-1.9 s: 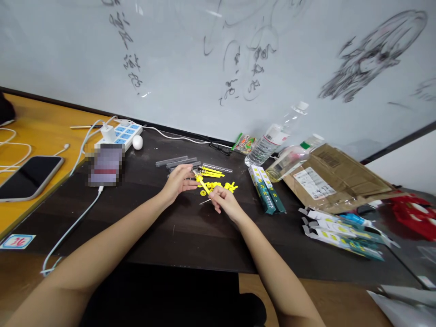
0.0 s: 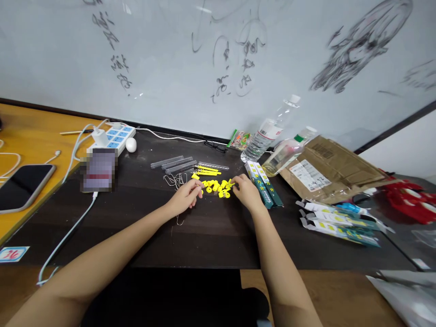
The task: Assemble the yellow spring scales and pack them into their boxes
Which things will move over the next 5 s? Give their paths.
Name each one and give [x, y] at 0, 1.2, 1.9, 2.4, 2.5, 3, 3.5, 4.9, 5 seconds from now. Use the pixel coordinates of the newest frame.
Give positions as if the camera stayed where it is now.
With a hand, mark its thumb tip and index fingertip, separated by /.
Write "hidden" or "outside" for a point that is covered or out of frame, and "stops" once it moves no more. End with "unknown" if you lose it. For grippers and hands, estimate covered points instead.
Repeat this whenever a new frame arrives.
short yellow adjusting stem: [231, 183] [212, 192] [214, 195] [209, 193] [208, 193] [213, 198] [208, 191] [214, 197] [206, 194]
right hand: [237, 186]/[232, 185] [210, 194]/[213, 192] [208, 194]/[211, 198] [209, 195]/[207, 198] [207, 196]/[207, 198] [206, 196]/[206, 198] [208, 192]/[213, 194] [206, 194]/[210, 195] [205, 195]/[208, 194]

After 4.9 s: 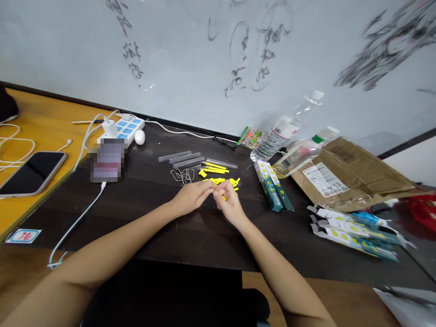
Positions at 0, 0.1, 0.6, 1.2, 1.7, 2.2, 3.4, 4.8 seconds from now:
yellow scale rod with spring and hook: [196, 197] [195, 197] [195, 198] [195, 198] [195, 199] [196, 200] [198, 207] [196, 200]
short yellow adjusting stem: [222, 195] [214, 191] [217, 189] [216, 189] [217, 189] [217, 190] [223, 186] [217, 176]
clear plastic scale tube: [222, 163] [222, 163] [222, 163] [222, 163] [222, 163] [222, 163] [222, 163] [238, 155]
left hand: [212, 191]/[213, 193] [211, 187]/[210, 190] [213, 188]/[211, 190] [214, 187]/[212, 189] [214, 188]/[213, 192] [216, 189]/[213, 190] [221, 194]/[219, 201] [212, 183]/[210, 190]
right hand: [214, 192]/[217, 193] [213, 193]/[216, 192] [218, 189]/[221, 188] [219, 188]/[219, 188] [218, 188]/[220, 189] [217, 189]/[218, 191] [222, 187]/[224, 183] [241, 168]/[241, 169]

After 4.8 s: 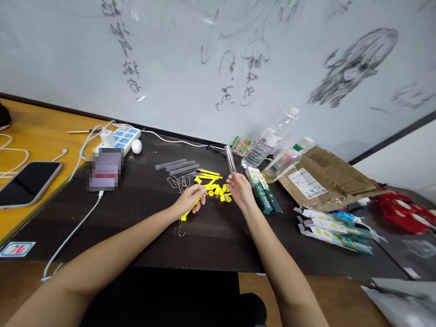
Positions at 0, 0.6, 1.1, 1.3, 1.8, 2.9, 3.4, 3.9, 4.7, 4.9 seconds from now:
yellow scale rod with spring and hook: [193, 205] [198, 209] [198, 207] [198, 206] [197, 206] [200, 207] [200, 206] [202, 209] [205, 200] [204, 201]
short yellow adjusting stem: [213, 182] [219, 191] [218, 189] [219, 188] [215, 190] [222, 191] [220, 192] [226, 189] [227, 184] [227, 185]
clear plastic scale tube: [231, 163] [241, 173] [238, 171] [239, 171] [235, 179] [237, 180] [239, 179] [231, 182] [223, 187] [219, 191]
left hand: [208, 189]/[206, 195] [215, 197]/[212, 202] [214, 196]/[211, 201] [214, 196]/[211, 200] [211, 193]/[208, 198] [207, 200]/[209, 194] [207, 201]/[211, 195] [213, 200]/[214, 189] [207, 188]/[204, 194] [206, 185]/[205, 192]
right hand: [234, 174]/[234, 175] [234, 179]/[236, 177] [230, 183]/[231, 180] [228, 184]/[230, 180] [221, 186]/[215, 185] [221, 191]/[220, 189] [223, 189]/[221, 188] [218, 194]/[216, 192] [208, 199]/[206, 196] [204, 205]/[202, 200]

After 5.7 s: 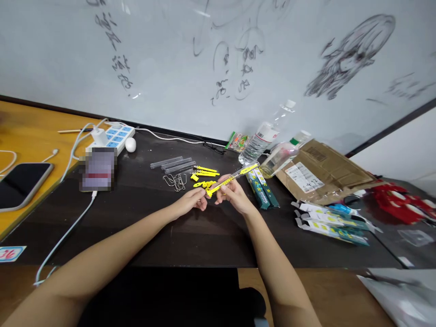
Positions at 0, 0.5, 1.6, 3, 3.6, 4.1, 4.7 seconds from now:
short yellow adjusting stem: [248, 169] [247, 169] [247, 168] [248, 169] [248, 170] [237, 171] [238, 173]
clear plastic scale tube: [230, 180] [228, 181] [229, 180] [229, 180] [229, 180] [224, 183] [221, 183]
left hand: [208, 191]/[208, 199] [209, 194]/[209, 200] [210, 195]/[212, 198] [209, 196]/[204, 191] [207, 195]/[204, 192] [208, 200]/[210, 194] [204, 196]/[207, 191]
right hand: [221, 187]/[220, 182] [220, 187]/[219, 183] [221, 187]/[220, 183] [217, 189]/[216, 186] [215, 190]/[215, 186] [212, 192]/[214, 192] [206, 190]/[207, 192]

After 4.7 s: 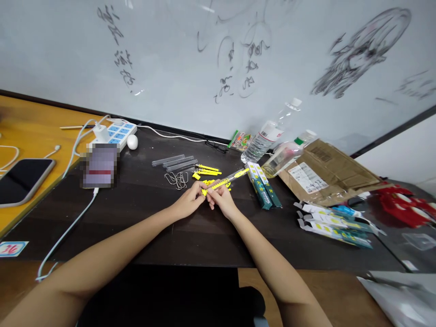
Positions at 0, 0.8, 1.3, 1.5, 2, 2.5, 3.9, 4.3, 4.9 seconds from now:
yellow scale rod with spring and hook: [215, 186] [208, 181] [191, 171] [188, 169] [192, 173] [192, 173] hidden hidden [194, 177]
short yellow adjusting stem: [241, 173] [237, 178] [219, 167] [216, 162] [220, 169] [220, 170] hidden [219, 178] [218, 181]
clear plastic scale tube: [223, 182] [216, 179] [200, 169] [197, 166] [200, 171] [202, 171] hidden hidden [202, 178]
left hand: [206, 195]/[209, 190] [198, 181]/[197, 186] [182, 166]/[181, 176] [178, 164]/[177, 175] [183, 166]/[181, 177] [183, 167]/[181, 177] unknown
right hand: [208, 189]/[209, 190] [232, 176]/[230, 177] [229, 188]/[227, 182] [225, 192]/[223, 190] [219, 194]/[219, 193] [221, 188]/[220, 186] [230, 183]/[228, 180] [223, 183]/[221, 181] [225, 185]/[220, 181]

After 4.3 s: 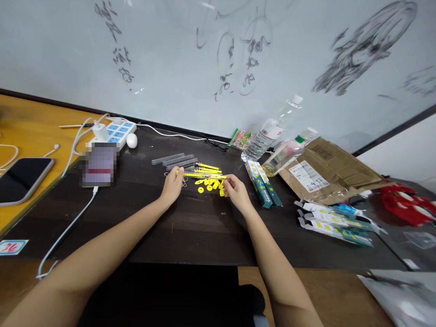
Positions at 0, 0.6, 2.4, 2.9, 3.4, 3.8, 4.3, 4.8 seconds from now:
right hand: [223, 182]/[221, 180] [225, 184]/[220, 180] [224, 222]/[222, 223] [220, 183]/[223, 178] [224, 181]/[224, 180] [225, 180]/[227, 181] [224, 184]/[222, 181] [218, 187]/[214, 184]

